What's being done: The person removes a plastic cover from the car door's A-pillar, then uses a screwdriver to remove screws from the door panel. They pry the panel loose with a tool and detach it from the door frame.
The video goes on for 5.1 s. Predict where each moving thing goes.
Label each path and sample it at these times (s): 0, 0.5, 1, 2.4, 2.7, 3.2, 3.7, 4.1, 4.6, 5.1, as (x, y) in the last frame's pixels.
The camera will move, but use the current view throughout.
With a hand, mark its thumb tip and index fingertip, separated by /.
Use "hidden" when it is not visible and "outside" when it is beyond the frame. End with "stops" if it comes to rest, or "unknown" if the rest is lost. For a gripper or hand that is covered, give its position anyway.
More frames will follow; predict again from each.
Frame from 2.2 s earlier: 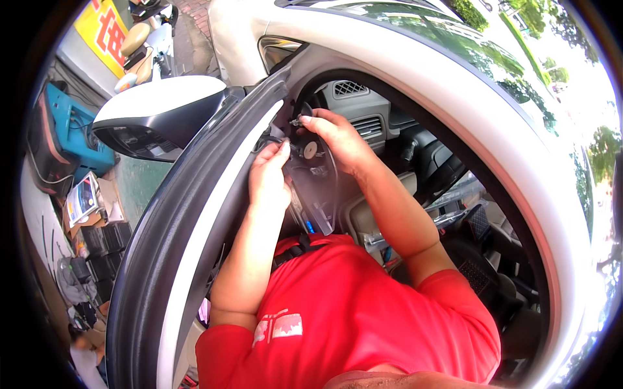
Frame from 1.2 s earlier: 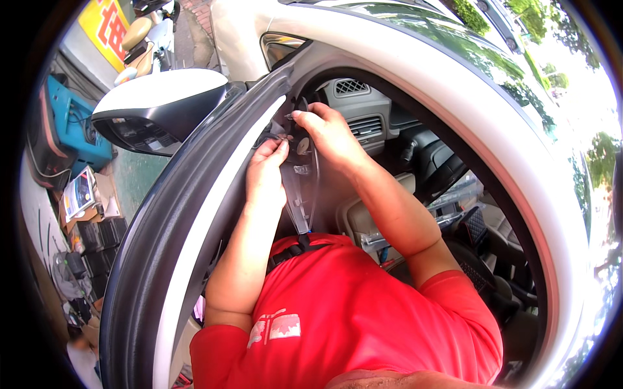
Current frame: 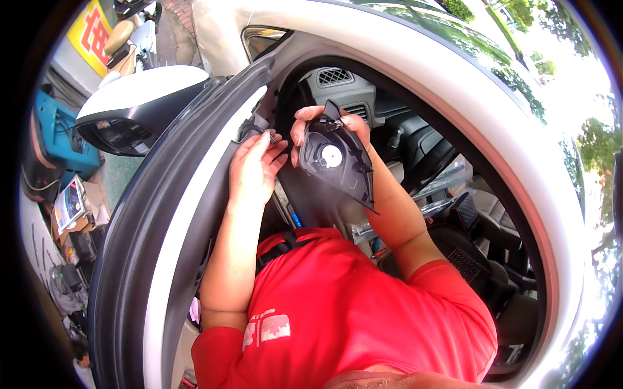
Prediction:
black triangular plastic cover: (336, 160) (356, 178) (356, 168) (287, 177) (279, 179) (277, 179) (277, 176) (274, 162) (264, 165) (258, 162)
car door with dark inner panel: (170, 248) (170, 248) (165, 244) (180, 270) stops
black wire with connector: (257, 129) (255, 131) (250, 131) (253, 139) (250, 141) (249, 139) (252, 137) (248, 138) hidden hidden
left hand: (263, 135)/(272, 133) (264, 135)/(271, 132) (242, 145)/(247, 129) (251, 160)/(255, 154) (249, 163)/(255, 156) (246, 171)/(255, 158) (247, 166)/(253, 158) (233, 170)/(243, 149) (246, 173)/(243, 146) (247, 170)/(246, 146)
right hand: (348, 117)/(294, 117) (380, 154)/(333, 143) (369, 137)/(320, 128) (260, 129)/(259, 138) (257, 132)/(260, 135) (257, 129)/(262, 134) (256, 123)/(255, 135) (263, 117)/(257, 126) stops

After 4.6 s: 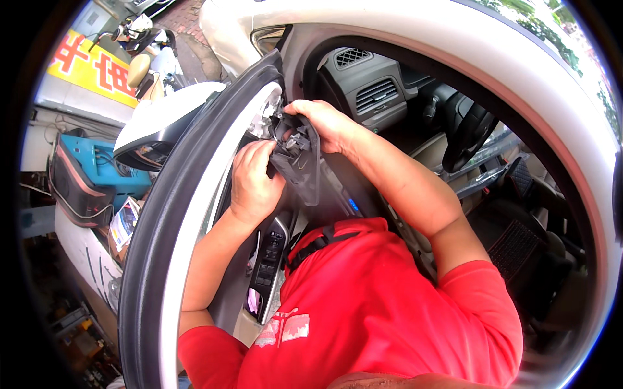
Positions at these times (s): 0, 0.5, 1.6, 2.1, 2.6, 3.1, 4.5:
black triangular plastic cover: (297, 156) (290, 153) (283, 126) (289, 110) (302, 117) (290, 133) (256, 148)
car door with dark inner panel: (229, 272) (229, 272) (229, 272) (229, 272) (235, 246) (225, 247) (224, 264)
left hand: (281, 166)/(272, 142) (281, 163)/(274, 141) (287, 148)/(265, 137) (289, 155)/(271, 138) (295, 164)/(286, 146) (272, 178)/(264, 167) (245, 173)/(235, 163)
right hand: (288, 109)/(283, 119) (290, 108)/(283, 119) (307, 127)/(296, 111) (297, 141)/(301, 101) (295, 147)/(298, 96) (286, 159)/(301, 105) (280, 159)/(288, 97)

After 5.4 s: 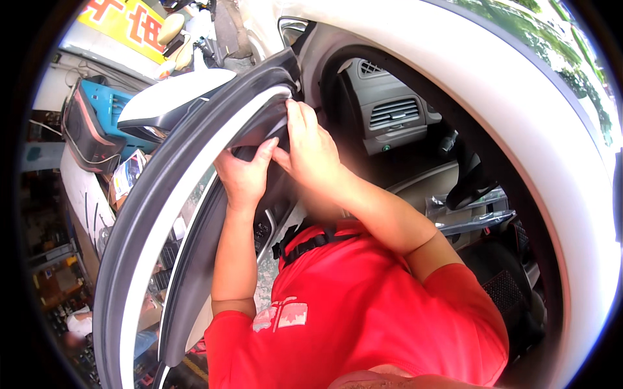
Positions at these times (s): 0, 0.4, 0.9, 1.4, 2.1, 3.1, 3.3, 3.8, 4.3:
black triangular plastic cover: (259, 127) (260, 119) (255, 121) (254, 111) (261, 107) (271, 109) stops
car door with dark inner panel: (200, 253) (200, 253) (200, 253) (200, 253) (253, 241) (239, 235) (236, 236) (236, 220) (228, 210)
left hand: (272, 140)/(231, 116) (276, 127)/(262, 109) (277, 127)/(254, 106) (273, 119)/(239, 97) (261, 121)/(243, 97) (214, 245)/(190, 225) (209, 241)/(187, 223) (186, 218)/(171, 201) (160, 208)/(150, 193)
right hand: (274, 151)/(292, 101) (283, 138)/(297, 110) (282, 134)/(286, 110) (303, 87)/(305, 76) (312, 65)/(320, 55) (350, 191)/(354, 187) (335, 233)/(339, 230) (343, 271)/(344, 271) (414, 255)/(414, 255)

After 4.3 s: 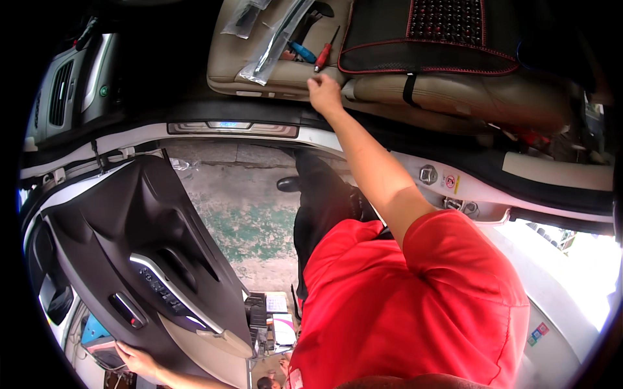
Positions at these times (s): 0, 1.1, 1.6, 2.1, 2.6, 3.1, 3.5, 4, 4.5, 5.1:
car door with dark inner panel: (146, 282) (136, 290) (135, 299) stops
red-handled screwdriver: (325, 53) (305, 51) (313, 42) (229, 211) (214, 265) (191, 303) (190, 305) (173, 314) (146, 311) (142, 309)
small metal screw: hidden hidden hidden (223, 221) (214, 264) (164, 311) (166, 310) (149, 314) (124, 313) (123, 312)
left hand: (117, 342)/(113, 341) (121, 351)/(122, 355) (128, 363)/(129, 367) (217, 228)/(229, 218) (210, 268)/(215, 262) (163, 316)/(160, 307) (166, 317)/(162, 307) (148, 320)/(147, 309) (130, 317)/(127, 314) (128, 313)/(124, 314)
right hand: (308, 81)/(313, 81) (301, 57)/(307, 55) (307, 51)/(313, 48) (230, 215)/(224, 211) (224, 264)/(211, 257) (221, 293)/(199, 289) (219, 296)/(197, 292) (195, 311)/(178, 304) (165, 313)/(154, 309) (157, 311)/(147, 307)

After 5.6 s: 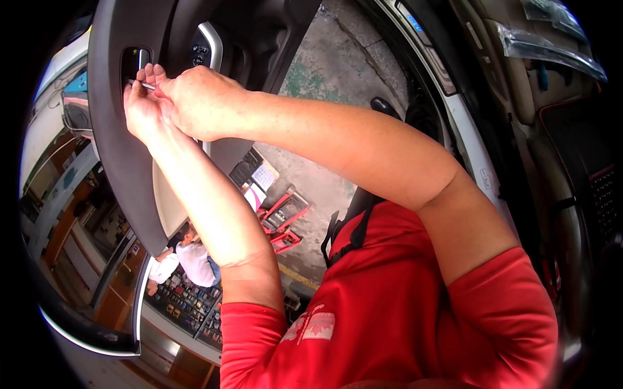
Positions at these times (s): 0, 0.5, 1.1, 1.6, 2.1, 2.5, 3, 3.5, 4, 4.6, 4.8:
red-handled screwdriver: (156, 89) (159, 82) (163, 85) (185, 61) (202, 54) (201, 59) (159, 82) (158, 93) (160, 88) (274, 72) (509, 72)
left hand: (134, 87)/(133, 81) (137, 85)/(143, 74) (153, 64)/(155, 58) (167, 47)/(166, 42) (168, 43)/(164, 37) (166, 46)/(164, 40) (148, 67)/(148, 59) (138, 81)/(141, 77) (142, 79)/(150, 69) (247, 70)/(229, 49) (359, 115)/(359, 84)
right hand: (171, 113)/(170, 98) (168, 88)/(171, 90) (189, 98)/(177, 67) (200, 75)/(197, 47) (209, 42)/(208, 61) (208, 47)/(206, 68) (181, 99)/(186, 76) (168, 88)/(166, 111) (168, 101)/(185, 87) (307, 97)/(304, 81) (502, 64)/(505, 68)

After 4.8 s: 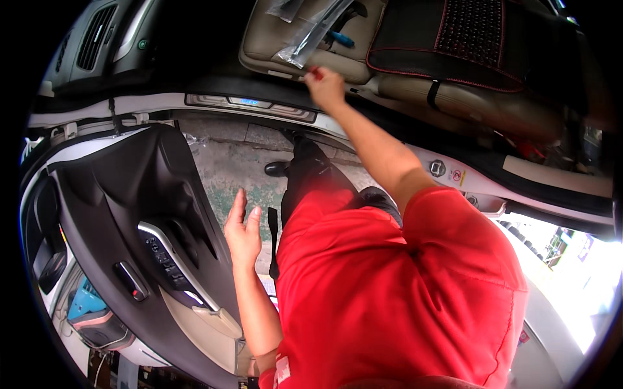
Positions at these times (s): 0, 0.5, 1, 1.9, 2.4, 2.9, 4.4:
red-handled screwdriver: (315, 74) (344, 42) (351, 41) (183, 241) (169, 244) (155, 261) (144, 266)
small metal screw: hidden hidden hidden (195, 244) (123, 269) (129, 268) hidden
left hand: (254, 208)/(240, 191) (252, 217)/(239, 207) (260, 193)/(250, 182) (195, 249)/(197, 237) (122, 274)/(123, 263) (123, 272)/(125, 262) (117, 264)/(121, 259)
right hand: (306, 76)/(312, 74) (340, 49)/(343, 47) (344, 51)/(352, 50) (202, 246)/(192, 231) (198, 246)/(176, 235) (176, 260)/(157, 252) (149, 267)/(149, 268)

